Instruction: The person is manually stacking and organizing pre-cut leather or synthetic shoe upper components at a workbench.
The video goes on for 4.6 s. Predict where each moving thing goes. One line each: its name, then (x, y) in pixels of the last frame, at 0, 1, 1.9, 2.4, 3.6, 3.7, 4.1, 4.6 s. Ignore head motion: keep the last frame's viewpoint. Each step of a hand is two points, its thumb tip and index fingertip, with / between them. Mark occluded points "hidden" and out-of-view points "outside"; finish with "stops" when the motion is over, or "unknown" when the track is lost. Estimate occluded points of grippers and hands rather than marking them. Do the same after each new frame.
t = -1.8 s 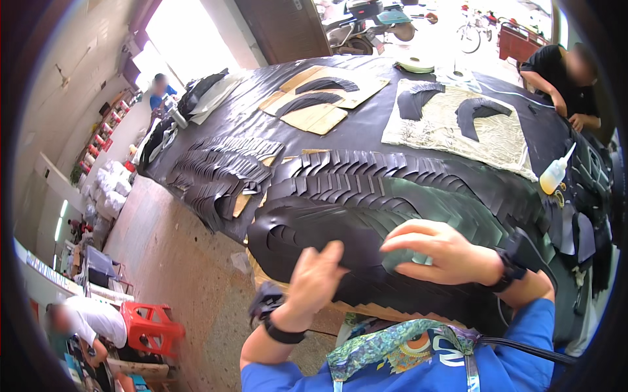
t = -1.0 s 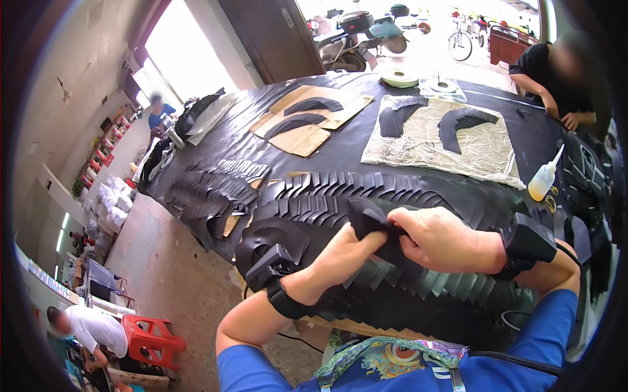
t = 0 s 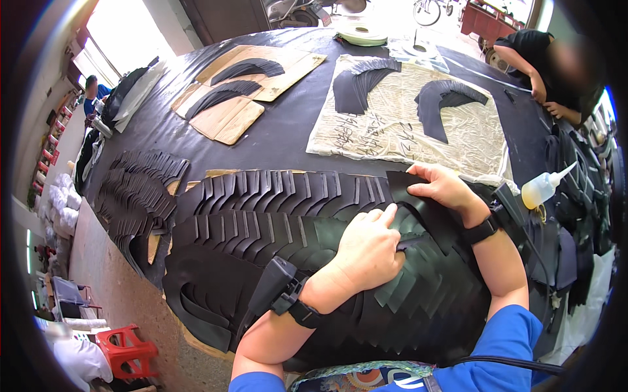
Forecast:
small bunch of curved black leather pieces: (404, 241) (407, 245) (388, 226) (372, 212) (393, 252) (393, 252) (394, 251) (393, 246)
left hand: (394, 254)/(387, 243) (392, 255)/(386, 242) (383, 241)/(379, 232) (390, 225)/(392, 226) (378, 261)/(372, 249) (378, 262)/(372, 250) (378, 262)/(373, 247) (379, 254)/(373, 243)
right hand: (408, 193)/(403, 181) (407, 196)/(402, 178) (406, 192)/(394, 181) (383, 243)/(384, 205) (391, 192)/(388, 183) (391, 191)/(388, 180) (390, 196)/(389, 179) (391, 197)/(390, 179)

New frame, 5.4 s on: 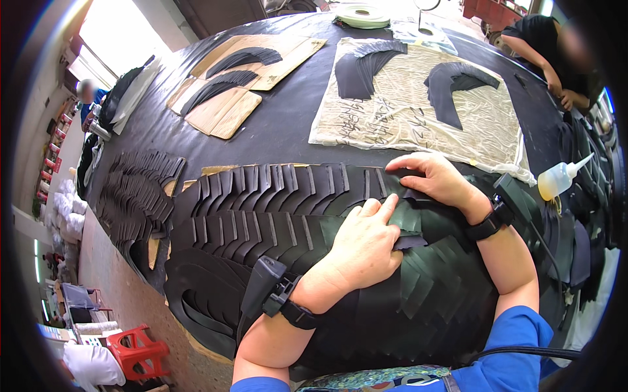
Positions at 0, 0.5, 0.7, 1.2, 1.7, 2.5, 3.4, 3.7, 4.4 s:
small bunch of curved black leather pieces: (408, 242) (404, 240) (406, 234) (384, 209) (398, 241) (398, 234) stops
curved black leather piece: (428, 204) (440, 202) (440, 202) hidden hidden hidden hidden hidden hidden
curved black leather piece: hidden hidden hidden hidden (430, 200) (418, 205) (413, 204) (413, 204) (421, 221)
left hand: (392, 253)/(385, 240) (391, 250)/(384, 237) (392, 245)/(390, 230) (399, 218)/(391, 240) (386, 250)/(374, 245) (377, 240)/(372, 234) (379, 239)/(373, 232) stops
right hand: (400, 180)/(388, 167) (413, 192)/(395, 169) (443, 165)/(437, 147) (391, 245)/(393, 202) (410, 175)/(403, 165) (398, 184)/(398, 168) (396, 179)/(405, 174) (395, 178)/(403, 173) (393, 191)/(375, 178)

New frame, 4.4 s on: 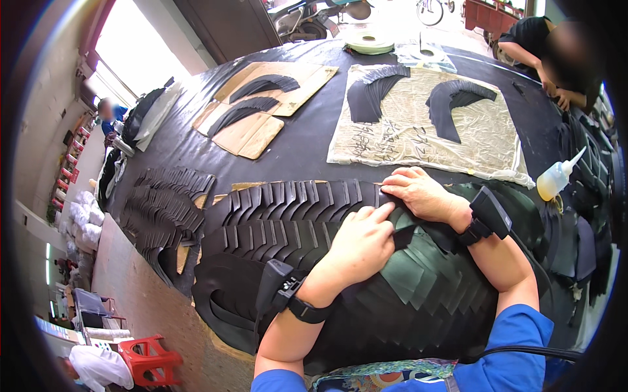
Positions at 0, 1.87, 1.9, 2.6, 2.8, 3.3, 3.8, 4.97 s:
fanned stack of curved black leather pieces: (446, 98) hidden hidden hidden hidden hidden (457, 92) (455, 122)
left hand: (388, 239)/(387, 233) (367, 244)/(375, 228) (367, 243)/(375, 227) (369, 244)/(376, 229) (371, 242)/(379, 227) (367, 242)/(377, 225) (363, 243)/(373, 230) (348, 278)/(359, 267)
right hand: (401, 201)/(385, 190) (395, 202)/(397, 191) (395, 202)/(396, 191) (393, 194)/(403, 192) (393, 194)/(403, 192) (393, 200)/(377, 184) (431, 120)/(436, 114) (460, 145)/(460, 135)

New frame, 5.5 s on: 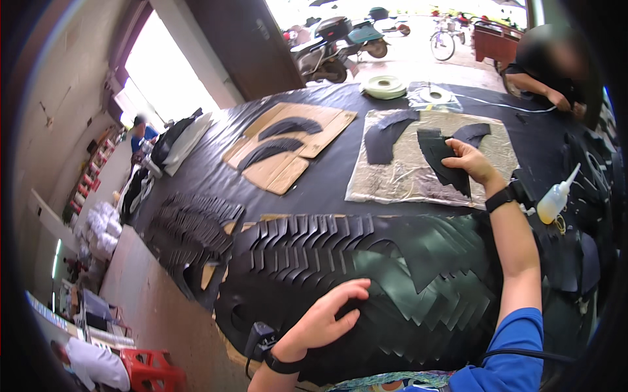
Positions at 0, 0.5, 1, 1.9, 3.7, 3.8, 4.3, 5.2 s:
fanned stack of curved black leather pieces: (442, 161) (319, 282) (324, 288) (375, 319) (375, 304) (376, 304) (335, 283) (339, 249)
curved black leather piece: hidden hidden (365, 281) (374, 266) (368, 268) (368, 268) hidden hidden
left hand: (357, 315)/(367, 293) (336, 294)/(336, 257) (345, 300)/(337, 266) (342, 324)/(343, 317) (345, 311)/(344, 304) (345, 311)/(344, 304) (317, 302)/(334, 281) (350, 264)/(345, 236)
right hand: (444, 164)/(436, 147) (360, 292)/(346, 264) (365, 289)/(358, 275) (359, 255)/(353, 247) (364, 259)/(356, 246) (362, 258)/(354, 246) (364, 261)/(350, 252) (362, 271)/(359, 250)

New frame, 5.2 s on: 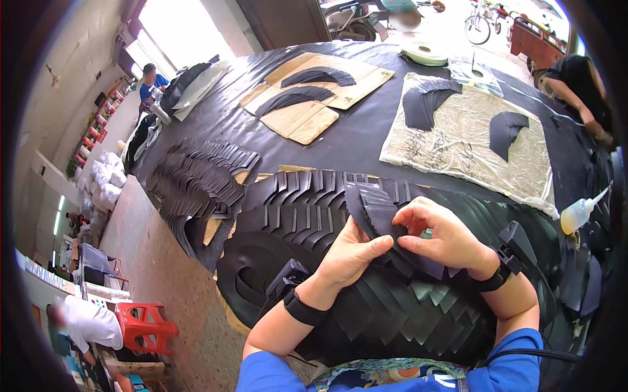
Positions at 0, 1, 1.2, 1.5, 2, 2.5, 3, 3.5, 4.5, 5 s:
fanned stack of curved black leather pieces: (375, 218) (377, 220) (418, 243) (423, 239) (425, 237) (425, 239) (426, 238) (425, 238) (424, 239) (377, 204)
curved black leather piece: hidden (433, 219) (456, 196) (433, 208) (433, 206) (433, 208) (432, 208) (432, 210) stops
left hand: (387, 238)/(381, 203) (378, 220)/(385, 207) (395, 261)/(408, 247) (398, 249)/(395, 238) (398, 247)/(395, 236) (399, 247)/(397, 235) (398, 249)/(395, 236) (398, 246)/(396, 233) (397, 246)/(396, 233) (372, 223)/(384, 206)
right hand: (400, 248)/(398, 222) (434, 196)/(433, 185) (446, 178)/(441, 169) (421, 194)/(419, 184) (421, 196)/(421, 187) (423, 196)/(420, 187) (423, 196)/(421, 187) (422, 198)/(421, 188) (420, 200)/(410, 189) (426, 190)/(423, 172)

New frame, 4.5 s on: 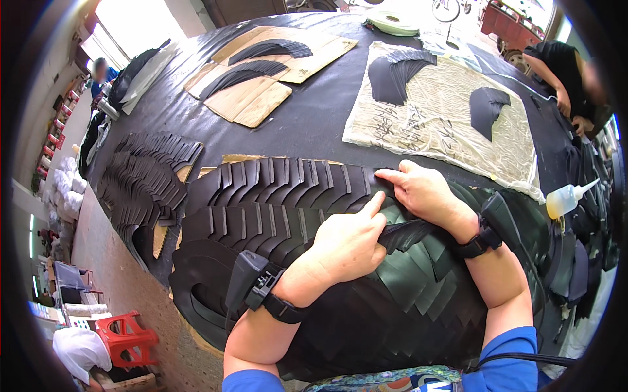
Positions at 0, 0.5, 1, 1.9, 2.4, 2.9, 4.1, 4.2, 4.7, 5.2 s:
fanned stack of curved black leather pieces: (404, 235) (347, 203) (345, 204) (347, 228) (391, 249) (395, 247) (396, 239) (391, 236) (289, 200) (297, 209)
curved black leather piece: hidden hidden hidden (436, 195) (404, 200) (401, 202) (393, 208) (393, 208) hidden hidden
left hand: (372, 246)/(369, 230) (341, 229)/(355, 204) (345, 222)/(356, 194) (333, 247)/(349, 238) (359, 253)/(356, 245) (360, 253)/(358, 242) (364, 243)/(362, 231) (357, 244)/(360, 229) (305, 229)/(303, 193) (310, 226)/(312, 197)
right hand: (395, 187)/(382, 174) (404, 178)/(400, 155) (355, 260)/(371, 210) (420, 167)/(408, 152) (385, 182)/(381, 166) (382, 183)/(380, 167) (384, 186)/(365, 174) (384, 186)/(364, 173) (330, 253)/(329, 208) (328, 241)/(323, 207)

